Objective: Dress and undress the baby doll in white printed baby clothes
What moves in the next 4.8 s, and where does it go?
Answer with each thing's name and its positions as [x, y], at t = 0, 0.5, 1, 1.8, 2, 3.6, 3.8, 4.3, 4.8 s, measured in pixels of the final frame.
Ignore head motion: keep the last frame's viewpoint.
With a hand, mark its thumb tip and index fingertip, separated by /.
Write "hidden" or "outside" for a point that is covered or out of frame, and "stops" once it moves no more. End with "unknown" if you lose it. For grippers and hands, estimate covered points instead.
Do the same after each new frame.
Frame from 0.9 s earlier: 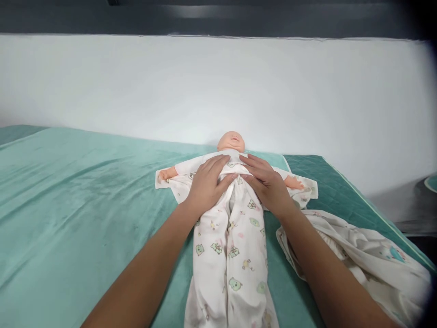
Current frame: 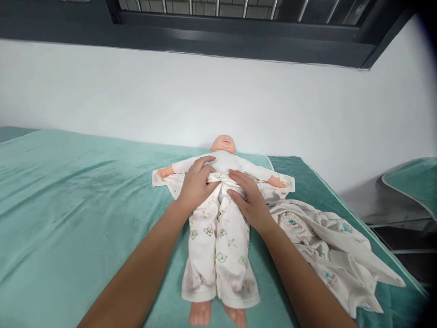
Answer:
white baby pants with green and pink print: [220, 232] [220, 236] [220, 236] [220, 243] [219, 243] [221, 237] stops
left hand: [215, 180]/[217, 176] [213, 190]/[215, 184] [213, 190]/[213, 184] [206, 200]/[201, 201] [202, 199]/[202, 196] [207, 194]/[203, 192] stops
right hand: [231, 191]/[228, 175] [230, 194]/[232, 179] [233, 195]/[238, 195] [232, 193]/[240, 197] [233, 197]/[240, 203] [238, 180]/[233, 180] [240, 180]/[235, 177] [241, 178]/[239, 169] [247, 179]/[247, 170]

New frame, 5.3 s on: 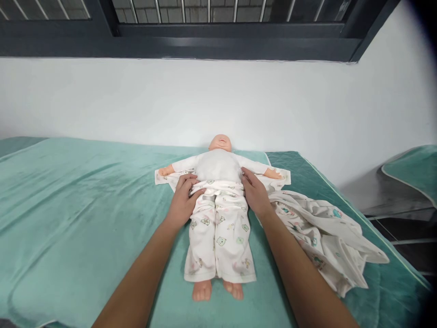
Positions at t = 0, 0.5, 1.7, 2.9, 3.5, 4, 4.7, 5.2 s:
white baby pants with green and pink print: [219, 228] [218, 228] [219, 228] [219, 231] [217, 236] [219, 233] [219, 239] [219, 235]
left hand: [203, 188]/[201, 186] [203, 188]/[201, 186] [203, 188]/[201, 186] [207, 200]/[200, 201] [201, 199]/[199, 199] [192, 198]/[199, 197] [194, 210]/[194, 213] [194, 214]/[201, 204]
right hand: [244, 176]/[242, 167] [242, 176]/[238, 168] [251, 181]/[243, 170] [223, 197]/[229, 183] [227, 205]/[236, 210] [239, 210]/[240, 204] [231, 219]/[240, 204] [233, 214]/[239, 209]

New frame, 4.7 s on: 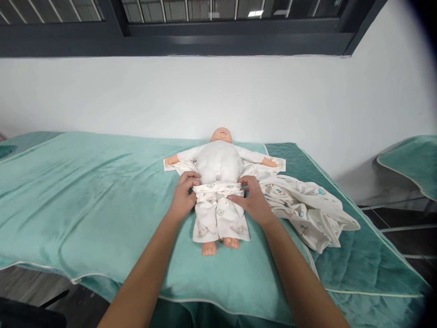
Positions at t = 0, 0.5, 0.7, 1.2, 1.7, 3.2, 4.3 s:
baby doll: [219, 163] [219, 163] [219, 163] [219, 151] [221, 155] stops
white baby pants with green and pink print: [219, 211] [220, 209] [220, 206] [220, 191] [220, 198] [221, 209] [225, 199]
left hand: [199, 189]/[199, 191] [198, 192]/[204, 184] [200, 188]/[205, 181] [204, 173]/[205, 171] [198, 187]/[203, 185] [200, 204]/[207, 198] [226, 220]/[218, 190]
right hand: [229, 195]/[237, 184] [231, 192]/[237, 188] [233, 188]/[238, 184] [228, 176]/[235, 169] [229, 178]/[236, 180] [233, 205]/[240, 205] [232, 190]/[234, 191]

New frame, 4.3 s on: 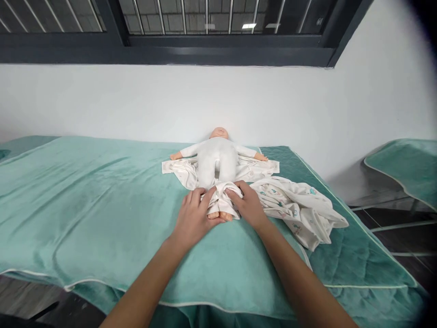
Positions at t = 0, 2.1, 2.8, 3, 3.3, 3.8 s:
white baby pants with green and pink print: [223, 199] [229, 196] [239, 180] [239, 181] [193, 145] [188, 141]
left hand: [224, 219]/[216, 190] [203, 171]/[197, 161] [190, 134]/[173, 142] [174, 125]/[149, 139] unknown
right hand: [229, 190]/[230, 191] [254, 175]/[259, 181] outside/[365, 77] [317, 50]/[337, 99] unknown

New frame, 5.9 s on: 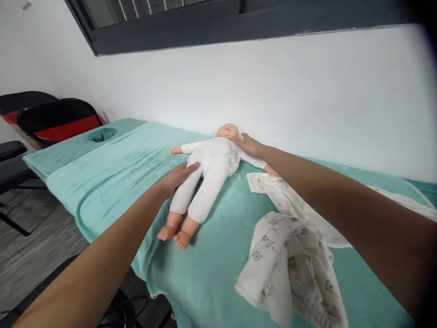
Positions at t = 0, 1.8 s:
left hand: [200, 160]/[203, 167] outside
right hand: [231, 136]/[238, 138] outside/[278, 308]

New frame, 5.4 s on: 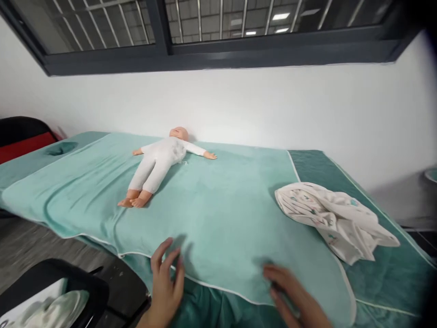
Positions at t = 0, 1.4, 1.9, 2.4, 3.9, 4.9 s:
white baby shirt with teal print: [328, 219] [257, 234] [248, 227] [256, 223] [263, 209] [251, 204]
white baby pants with teal print: [352, 208] [295, 208] [358, 198] [320, 208] [358, 222] [358, 222]
left hand: [179, 261]/[179, 249] [233, 196]/[238, 195] [221, 190]/[226, 188] [225, 191]/[228, 189] [203, 164]/[207, 162] [237, 188]/[240, 184]
right hand: [271, 292]/[261, 276] [250, 214]/[248, 195] [379, 186]/[376, 174] [338, 207]/[342, 199] [334, 166]/[316, 164] [257, 187]/[256, 182]

